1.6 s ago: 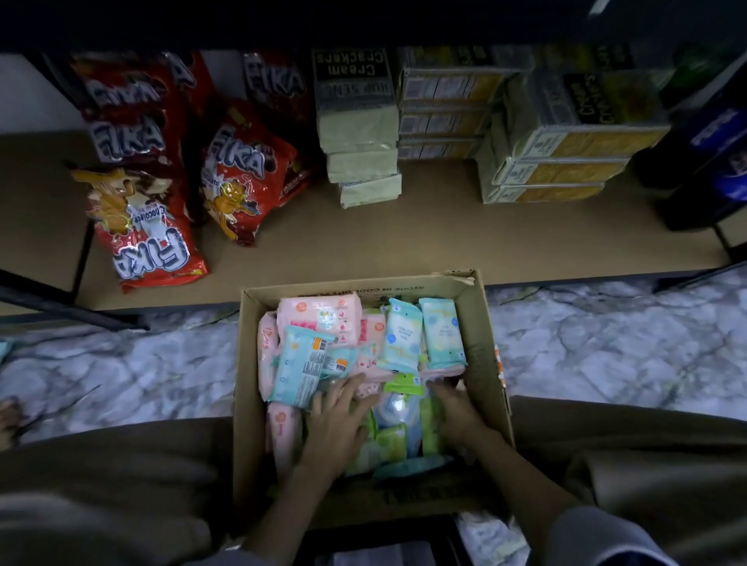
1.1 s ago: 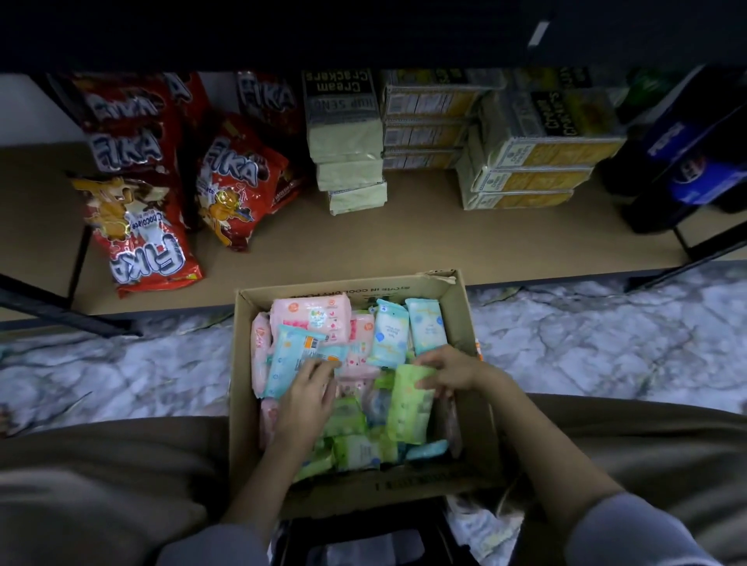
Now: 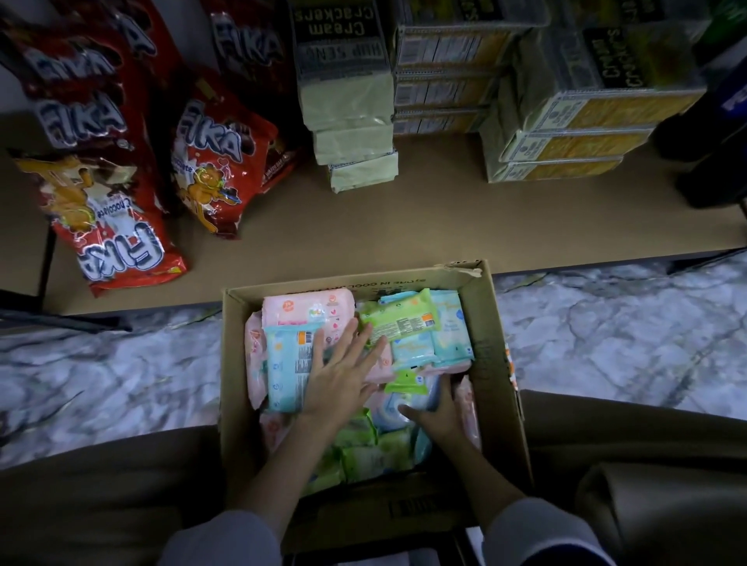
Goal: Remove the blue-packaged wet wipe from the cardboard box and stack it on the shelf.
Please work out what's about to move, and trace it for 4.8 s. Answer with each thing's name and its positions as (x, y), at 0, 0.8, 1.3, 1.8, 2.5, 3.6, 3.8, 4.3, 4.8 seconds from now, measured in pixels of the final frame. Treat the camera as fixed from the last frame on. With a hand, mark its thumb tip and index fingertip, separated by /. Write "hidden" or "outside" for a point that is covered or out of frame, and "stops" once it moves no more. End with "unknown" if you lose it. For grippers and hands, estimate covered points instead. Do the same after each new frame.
large blue wet wipe pack: (404, 403) (443, 450) (412, 382) (421, 397) (437, 375) (429, 388) (431, 379) (462, 343) (437, 375)
small teal wipe pack: (292, 366) (300, 374) (295, 363) (309, 373) hidden hidden hidden (315, 337) (336, 322)
left hand: (375, 388)/(377, 338) (318, 377)/(315, 347) (295, 359)/(271, 322) (326, 353)/(290, 304) (344, 371)/(323, 333) (309, 330)/(293, 311) (341, 345)/(317, 317) (397, 445)/(392, 399) (342, 322)/(327, 316)
right hand: (398, 410)/(435, 369) (441, 435)/(470, 392) (416, 375)/(409, 317) (409, 375)/(413, 316) (439, 337)/(448, 277) (412, 370)/(443, 303) (416, 361)/(442, 302) (445, 305)/(483, 252) (421, 353)/(446, 304)

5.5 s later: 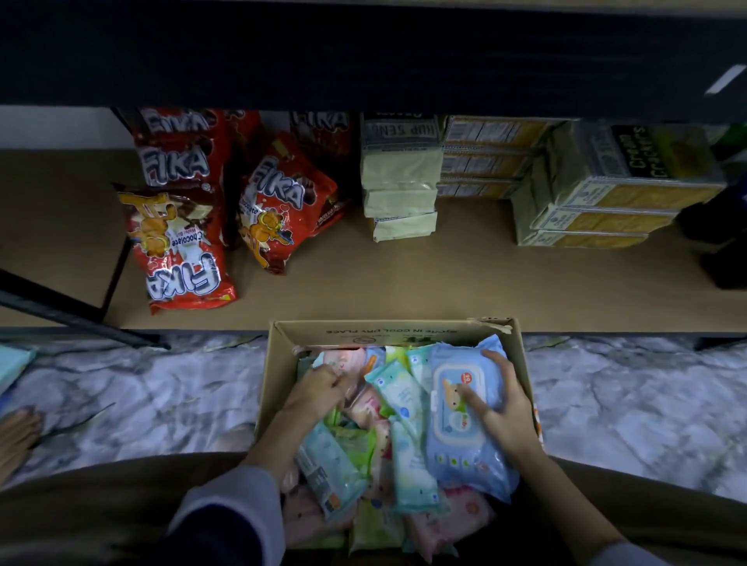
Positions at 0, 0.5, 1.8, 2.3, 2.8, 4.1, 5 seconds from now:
large blue wet wipe pack: (467, 417) (462, 401) (444, 437) (442, 434) outside hidden hidden
large blue wet wipe pack: (372, 361) (369, 361) (351, 381) (355, 382) (340, 396) outside outside
left hand: (351, 371)/(340, 402) (361, 368)/(359, 353) (353, 381)/(324, 346) (356, 389)/(357, 354) (346, 393)/(353, 355) unknown
right hand: (458, 386)/(477, 354) (455, 380)/(477, 350) (434, 408)/(454, 371) (420, 418)/(450, 363) (460, 448)/(479, 370) outside unknown

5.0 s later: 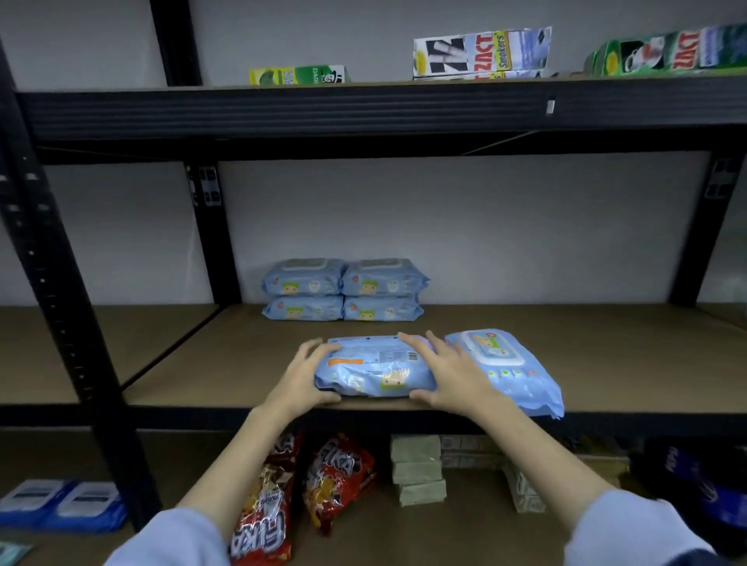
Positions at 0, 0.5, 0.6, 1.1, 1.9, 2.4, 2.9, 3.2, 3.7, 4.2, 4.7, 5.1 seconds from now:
large blue wet wipe pack: (509, 370) (509, 370) (509, 370) (509, 370) (509, 370) (509, 370) (509, 370) (509, 370) (509, 370) (575, 359) (625, 371) (618, 351)
large blue wet wipe pack: (373, 366) (380, 356) (377, 355) (386, 362) (398, 361) (398, 364) (398, 364) (398, 367) (403, 367) stops
left hand: (343, 395)/(342, 345) (333, 324)/(325, 318) (331, 328)/(327, 323) (347, 340)/(342, 335) (359, 370)/(352, 353) (334, 380)/(334, 380) (328, 373)/(327, 379) (340, 369)/(335, 358) (398, 381)/(388, 334) (513, 375)/(497, 340) (554, 371)/(537, 339) (547, 363)/(532, 326)
right hand: (409, 393)/(401, 335) (419, 309)/(444, 312) (407, 328)/(433, 319) (427, 353)/(437, 335) (451, 384)/(456, 345) (489, 385)/(481, 371) (471, 366)/(477, 378) (458, 375)/(461, 354) (422, 359)/(429, 325) (570, 391)/(554, 346) (634, 397)/(640, 357) (617, 377)/(624, 336)

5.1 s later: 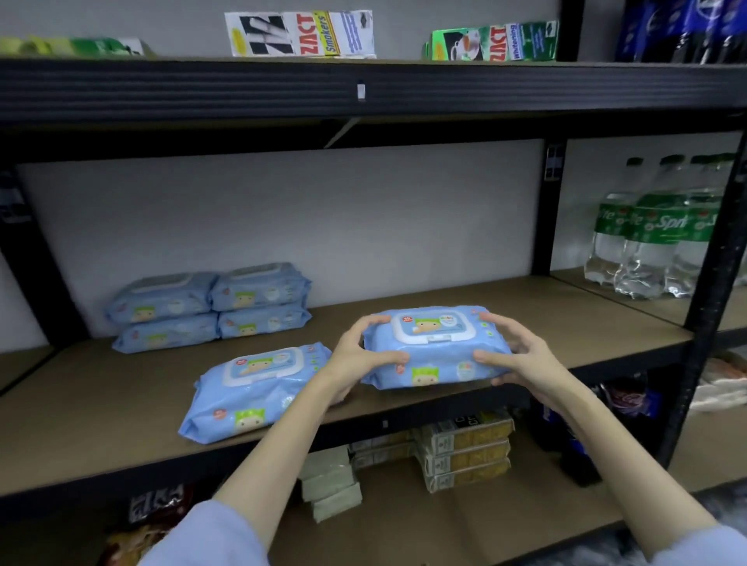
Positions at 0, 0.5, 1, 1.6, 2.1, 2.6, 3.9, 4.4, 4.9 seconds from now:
large blue wet wipe pack: (434, 347) (253, 344) (255, 349) (254, 347) (193, 332) (195, 318) (204, 314) stops
large blue wet wipe pack: (257, 390) (257, 390) (257, 390) (256, 400) (189, 373) (191, 353) (201, 355) stops
left hand: (410, 356)/(394, 321) (221, 349)/(216, 320) (238, 390)/(207, 324) (238, 426)/(220, 339) (170, 404)/(161, 327) (173, 377)/(165, 310) (150, 305)/(159, 303) (161, 334)/(144, 321) (163, 364)/(137, 348)
right hand: (471, 358)/(475, 317) (292, 344)/(295, 314) (293, 403)/(299, 306) (299, 424)/(280, 331) (222, 388)/(212, 311) (217, 359)/(212, 295) (232, 301)/(246, 289) (230, 335)/(257, 298) (236, 342)/(268, 313)

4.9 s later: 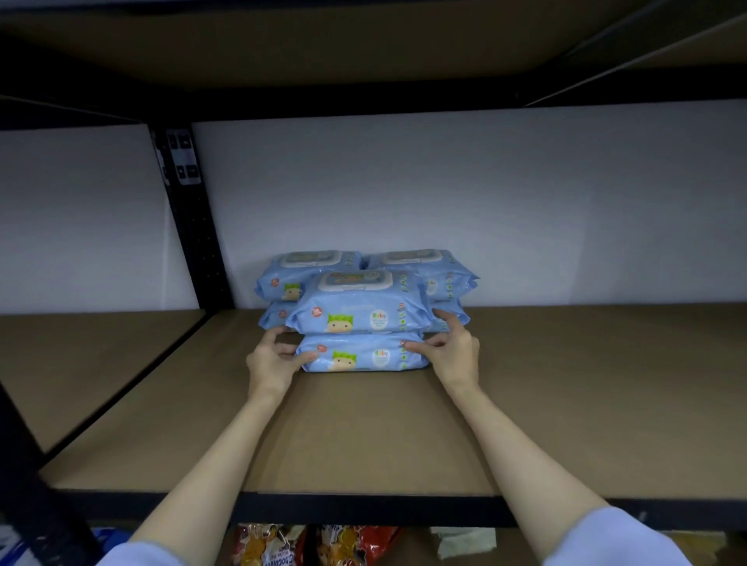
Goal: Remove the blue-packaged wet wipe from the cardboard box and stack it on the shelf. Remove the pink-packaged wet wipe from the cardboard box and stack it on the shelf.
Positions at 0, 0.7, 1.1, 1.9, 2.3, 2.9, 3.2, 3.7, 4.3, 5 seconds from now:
pink wet wipe pack: hidden hidden outside outside outside outside outside (472, 422) (467, 448) (446, 435)
pink wet wipe pack: hidden hidden outside outside outside outside outside (626, 465) (606, 475) (579, 460)
left hand: (318, 355)/(290, 331) outside/(441, 549) outside outside outside outside outside/(516, 559) (494, 469)/(466, 396) (439, 497)/(471, 451) (463, 458)/(443, 431)
right hand: (400, 343)/(432, 311) (524, 565)/(515, 527) outside outside outside outside outside (643, 455)/(621, 404) (626, 473)/(598, 434) (562, 445)/(582, 427)

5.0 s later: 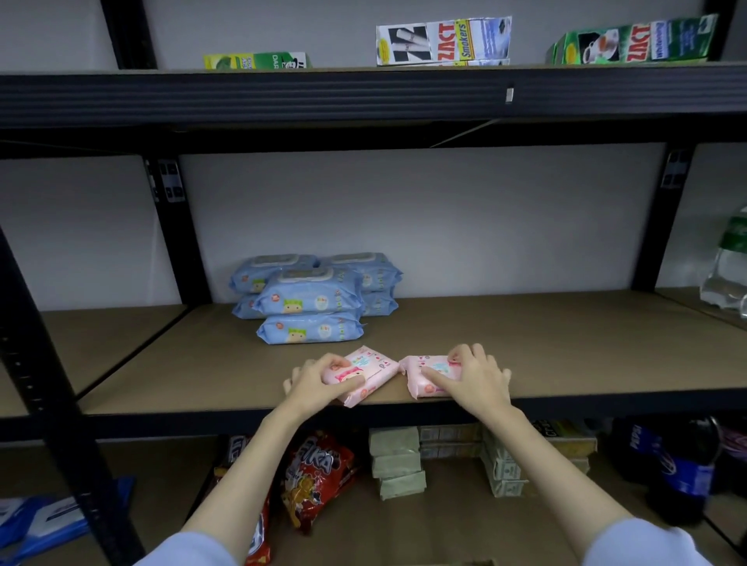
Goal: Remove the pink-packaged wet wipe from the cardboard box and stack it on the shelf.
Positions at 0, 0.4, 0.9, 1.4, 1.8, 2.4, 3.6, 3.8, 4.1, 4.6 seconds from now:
left hand: (363, 378)/(354, 365) (344, 370)/(350, 354) (355, 376)/(351, 354) (361, 375)/(358, 353) (360, 374)/(355, 355) (356, 414)/(346, 386) outside outside outside outside
right hand: (426, 368)/(446, 361) (446, 375)/(443, 372) (436, 375)/(436, 363) (429, 374)/(433, 354) (437, 372)/(453, 352) (465, 413)/(476, 381) outside outside outside outside

